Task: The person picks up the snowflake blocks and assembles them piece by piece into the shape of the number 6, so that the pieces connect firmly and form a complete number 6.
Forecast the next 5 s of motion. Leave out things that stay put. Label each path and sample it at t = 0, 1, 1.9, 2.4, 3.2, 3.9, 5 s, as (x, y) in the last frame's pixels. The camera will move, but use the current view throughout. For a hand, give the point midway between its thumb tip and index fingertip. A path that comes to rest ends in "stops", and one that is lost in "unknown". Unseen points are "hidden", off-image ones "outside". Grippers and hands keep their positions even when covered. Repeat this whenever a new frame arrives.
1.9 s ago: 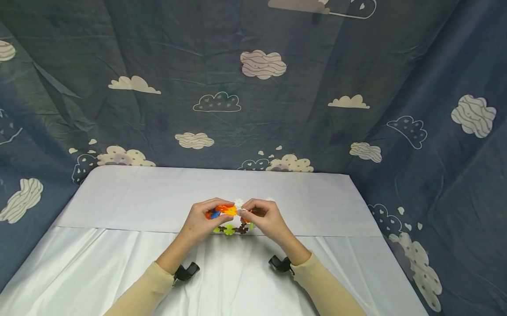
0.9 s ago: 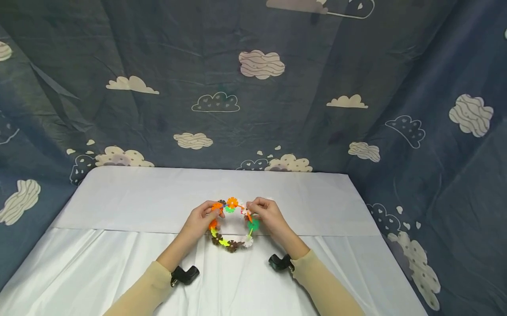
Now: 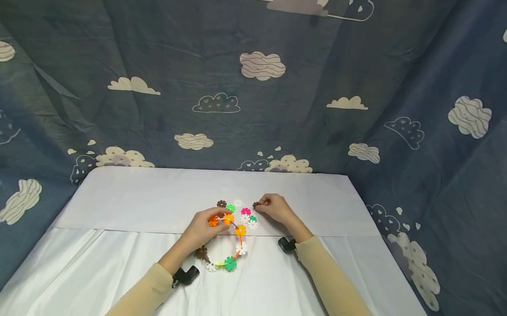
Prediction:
brown snowflake block: (257, 205) (239, 223) hidden hidden (237, 220) stops
white snowflake block: (253, 225) hidden hidden (244, 215) (243, 217) (246, 215) (247, 217)
right hand: (264, 207) (249, 224) (264, 220) (251, 214) stops

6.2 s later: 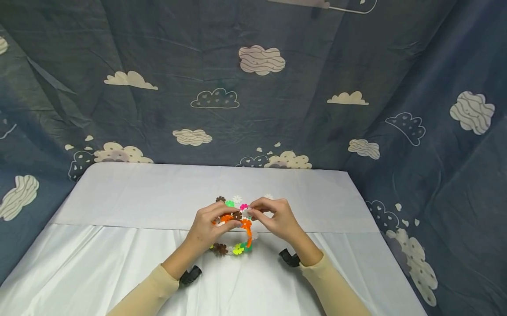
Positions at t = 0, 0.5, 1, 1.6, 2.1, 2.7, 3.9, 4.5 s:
multicolored snowflake block ring: (231, 236) (233, 238) (227, 237) (229, 243) (232, 258) (229, 264) (223, 257) (219, 261)
brown snowflake block: (237, 215) (237, 218) (231, 217) (224, 215) (227, 223) (230, 234) (220, 227) (220, 231)
white snowflake block: (245, 213) (242, 214) (227, 204) (229, 208) (236, 220) (236, 227) (224, 220) (225, 225)
dark green snowflake block: (252, 217) (252, 217) (252, 217) (254, 202) (246, 211) (241, 221) (229, 210) (229, 215)
white snowflake block: (269, 197) (269, 197) (269, 197) (269, 197) (269, 197) (269, 197) (247, 200) (237, 211)
left hand: (248, 218) (248, 220) (233, 206) (234, 211) (242, 221) (243, 225) (241, 213) (241, 218)
right hand: (255, 212) (252, 214) (263, 203) (260, 207) (253, 214) (251, 222) (259, 201) (249, 211)

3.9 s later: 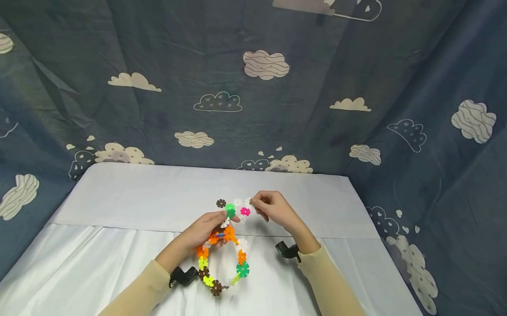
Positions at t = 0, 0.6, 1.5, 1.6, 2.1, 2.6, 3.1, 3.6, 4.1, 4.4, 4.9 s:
multicolored snowflake block ring: (223, 261) (219, 264) (225, 255) (225, 256) (225, 270) (219, 275) (220, 274) (221, 272) (229, 253) (226, 256) (232, 263)
white snowflake block: (225, 223) (225, 228) (218, 222) (216, 223) (221, 230) (222, 233) (220, 230) (219, 230) (215, 222) (209, 227) (219, 236)
dark green snowflake block: (231, 213) (232, 219) (221, 215) (222, 216) (225, 222) (226, 224) (225, 221) (223, 221) (216, 214) (208, 219) hidden
white snowflake block: (248, 203) (238, 214) (223, 206) (221, 206) (231, 214) (232, 216) (231, 213) (228, 214) (217, 206) (205, 207) (219, 216)
pink snowflake block: (246, 212) (245, 211) (244, 211) (247, 212) (244, 208) (241, 209) (240, 211) (235, 212) (223, 201) (226, 204) (230, 210)
white snowflake block: (243, 219) (243, 219) (243, 219) (243, 219) (243, 219) hidden hidden hidden hidden (245, 215) (239, 204)
left hand: (242, 216) (242, 221) (231, 210) (231, 209) (240, 218) (241, 220) (240, 216) (236, 217) (226, 209) (228, 203) (244, 214)
right hand: (260, 204) (250, 214) (252, 210) (254, 212) (254, 205) (248, 205) (249, 207) (242, 212) (247, 220) (251, 217) (250, 209)

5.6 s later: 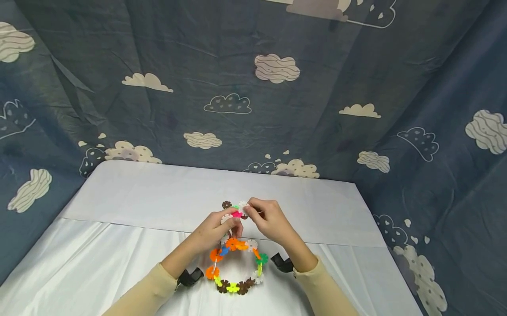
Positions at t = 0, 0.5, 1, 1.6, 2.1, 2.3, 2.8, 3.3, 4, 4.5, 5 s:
multicolored snowflake block ring: (237, 265) (237, 264) (233, 258) (234, 258) (233, 259) (234, 259) (232, 259) (232, 260) (235, 258) (234, 258) (228, 253)
white snowflake block: (227, 219) (227, 220) (222, 216) (217, 213) (218, 212) (219, 213) hidden hidden hidden hidden hidden
pink snowflake block: (237, 214) (236, 214) (229, 210) (222, 206) (224, 207) (225, 207) (225, 209) hidden hidden hidden hidden
white snowflake block: (243, 208) (243, 207) (225, 198) (227, 200) (230, 200) (232, 200) (231, 202) (222, 198) (224, 199) (224, 200) (211, 194)
light green snowflake block: (235, 209) (235, 209) (235, 209) (238, 205) (241, 199) (239, 201) (236, 202) (235, 199) (234, 198) (235, 200) (220, 192)
white snowflake block: (242, 205) (242, 205) (242, 205) (242, 205) (242, 205) (242, 205) (242, 205) (242, 205) (247, 197) (243, 198) (227, 192)
left hand: (250, 220) (251, 218) (235, 205) (236, 198) (237, 197) (238, 198) (238, 198) (242, 198) (245, 198) (246, 200) (232, 192)
right hand: (254, 212) (253, 212) (255, 200) (247, 207) (250, 200) (248, 201) (245, 201) (251, 203) (255, 199) (251, 202) (239, 198)

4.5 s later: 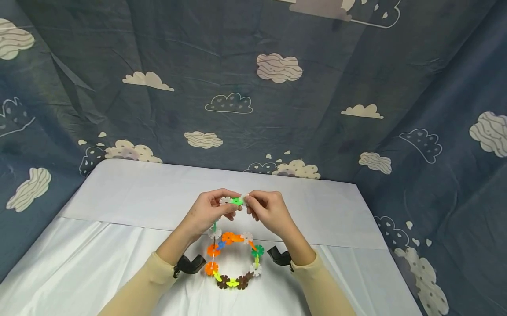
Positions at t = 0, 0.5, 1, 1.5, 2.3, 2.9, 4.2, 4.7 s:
dark green snowflake block: (215, 225) (205, 220) (205, 222) (206, 224) (207, 225) (207, 225) (209, 225) hidden
white snowflake block: (225, 201) (211, 194) (212, 195) hidden hidden hidden (217, 201) hidden
light green snowflake block: (236, 201) (221, 192) (220, 195) (223, 196) (224, 196) (223, 196) (225, 199) hidden
white snowflake block: (244, 199) (228, 192) (229, 191) (233, 193) (234, 194) (234, 193) (233, 197) hidden
brown snowflake block: (228, 205) (228, 205) (236, 200) (244, 193) (244, 194) (244, 192) (243, 195) hidden
left hand: (247, 201) (233, 193) (236, 190) (240, 192) (241, 193) (241, 191) (232, 199) unknown
right hand: (252, 203) (240, 198) (245, 199) (254, 194) (254, 196) (254, 193) (249, 241) unknown

